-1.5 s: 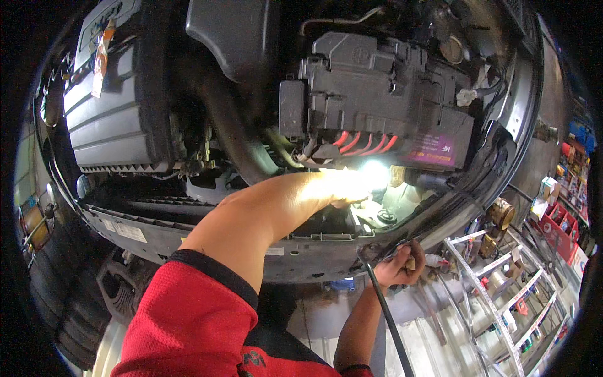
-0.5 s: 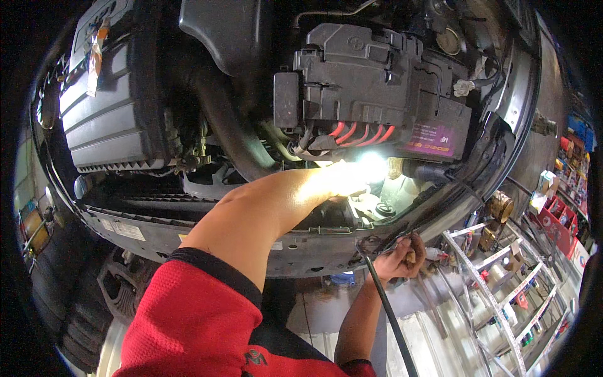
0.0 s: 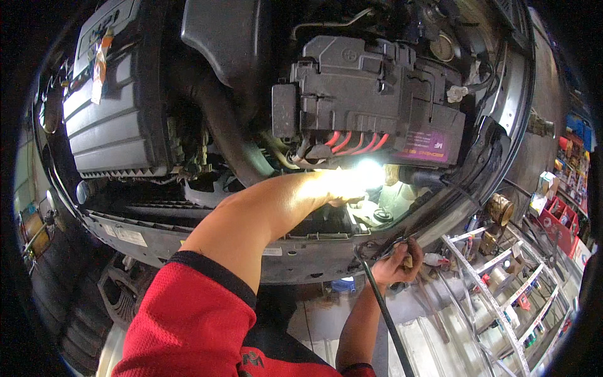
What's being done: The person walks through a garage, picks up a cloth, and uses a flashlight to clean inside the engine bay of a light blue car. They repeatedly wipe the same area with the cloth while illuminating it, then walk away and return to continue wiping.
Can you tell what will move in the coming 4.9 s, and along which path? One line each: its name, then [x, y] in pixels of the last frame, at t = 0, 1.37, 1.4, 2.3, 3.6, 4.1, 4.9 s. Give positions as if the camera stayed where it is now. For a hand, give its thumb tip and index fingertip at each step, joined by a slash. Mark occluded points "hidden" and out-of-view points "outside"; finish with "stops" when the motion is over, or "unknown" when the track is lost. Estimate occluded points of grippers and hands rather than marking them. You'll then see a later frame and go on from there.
metal wrench: hidden hidden hidden [307, 217] [253, 214] [253, 214] hidden
left hand: [365, 191]/[367, 189] [367, 197]/[366, 188] [368, 196]/[368, 185] [285, 229]/[287, 218] [240, 221]/[235, 219] [241, 221]/[237, 215] [327, 213]/[327, 210]
right hand: [406, 246]/[412, 240] [408, 245]/[411, 240] [408, 245]/[412, 240] [404, 256]/[410, 252] [398, 257]/[405, 253] [394, 255]/[403, 252] [399, 252]/[405, 248]

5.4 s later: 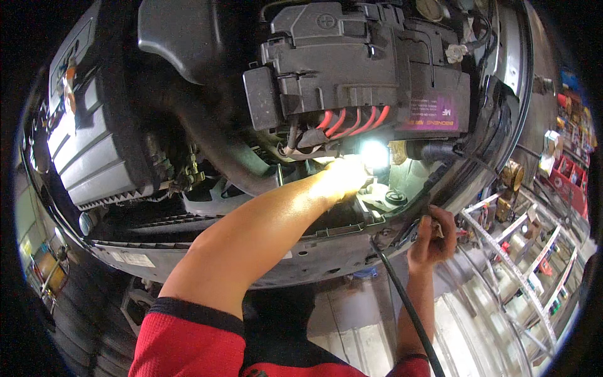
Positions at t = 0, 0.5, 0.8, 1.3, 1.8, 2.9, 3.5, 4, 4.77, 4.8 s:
small tan and dark part: [437, 230] [422, 210] [423, 210] [423, 206] stops
left hand: [369, 178]/[368, 178] [366, 178]/[367, 176] [368, 179]/[369, 178] [370, 179]/[369, 177] [374, 178]/[372, 177] [381, 176]/[377, 175] [382, 170]/[377, 173] [377, 176]/[373, 176] [374, 176]/[378, 171] [373, 177]/[378, 171]
right hand: [426, 218]/[433, 209] [414, 191]/[417, 183] [416, 192]/[420, 181] stops

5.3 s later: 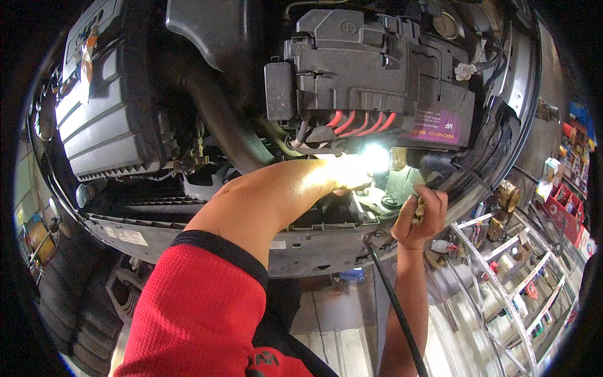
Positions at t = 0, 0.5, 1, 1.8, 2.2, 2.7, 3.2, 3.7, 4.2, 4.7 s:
left hand: [366, 183]/[373, 177] [374, 180]/[367, 176] [375, 180]/[370, 176] [371, 178]/[373, 173] [368, 179]/[372, 172] [367, 182]/[371, 176] [359, 182]/[366, 176] [337, 187]/[340, 183] [329, 196]/[334, 193] [343, 192]/[341, 190]

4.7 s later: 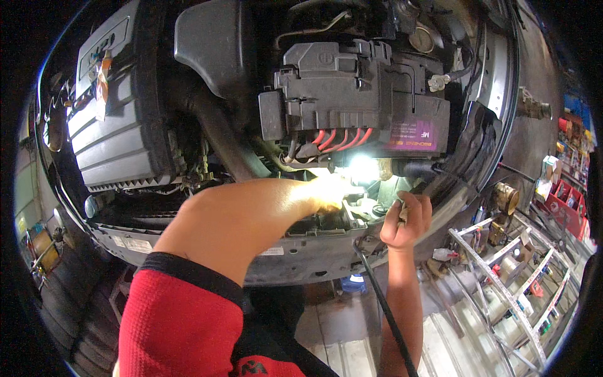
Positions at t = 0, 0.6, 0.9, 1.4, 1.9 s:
left hand: [338, 204]/[336, 202] [336, 203]/[340, 202] [335, 204]/[341, 202] [327, 205]/[338, 202] [319, 208]/[335, 204]

